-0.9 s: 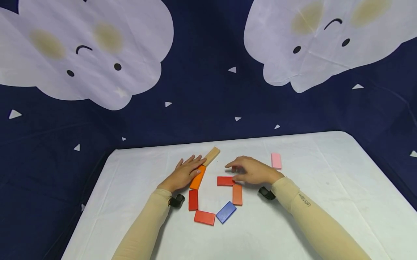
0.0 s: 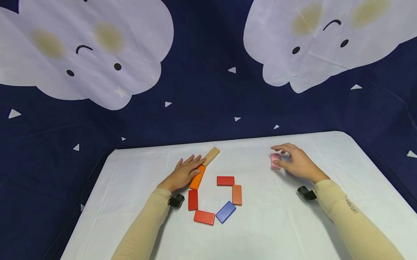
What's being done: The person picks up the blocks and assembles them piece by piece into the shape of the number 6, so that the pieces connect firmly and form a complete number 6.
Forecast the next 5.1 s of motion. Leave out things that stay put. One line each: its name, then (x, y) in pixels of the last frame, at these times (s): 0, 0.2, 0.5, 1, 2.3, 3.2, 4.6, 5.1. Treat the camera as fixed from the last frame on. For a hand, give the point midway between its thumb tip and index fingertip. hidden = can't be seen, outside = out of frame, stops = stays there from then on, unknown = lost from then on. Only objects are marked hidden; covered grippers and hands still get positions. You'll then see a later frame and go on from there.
pink block: (276, 161) (276, 161) (275, 161) (275, 161) (249, 161) (219, 171) (205, 182) (206, 185)
right hand: (273, 155) (276, 155) (276, 156) (275, 160) (249, 162) (219, 173) (204, 182) (206, 186)

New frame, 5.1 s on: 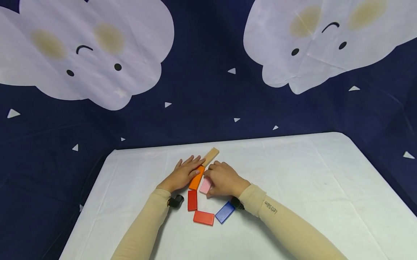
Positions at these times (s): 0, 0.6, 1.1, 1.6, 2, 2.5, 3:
right hand: (206, 187) (207, 187) (210, 188) (225, 179) stops

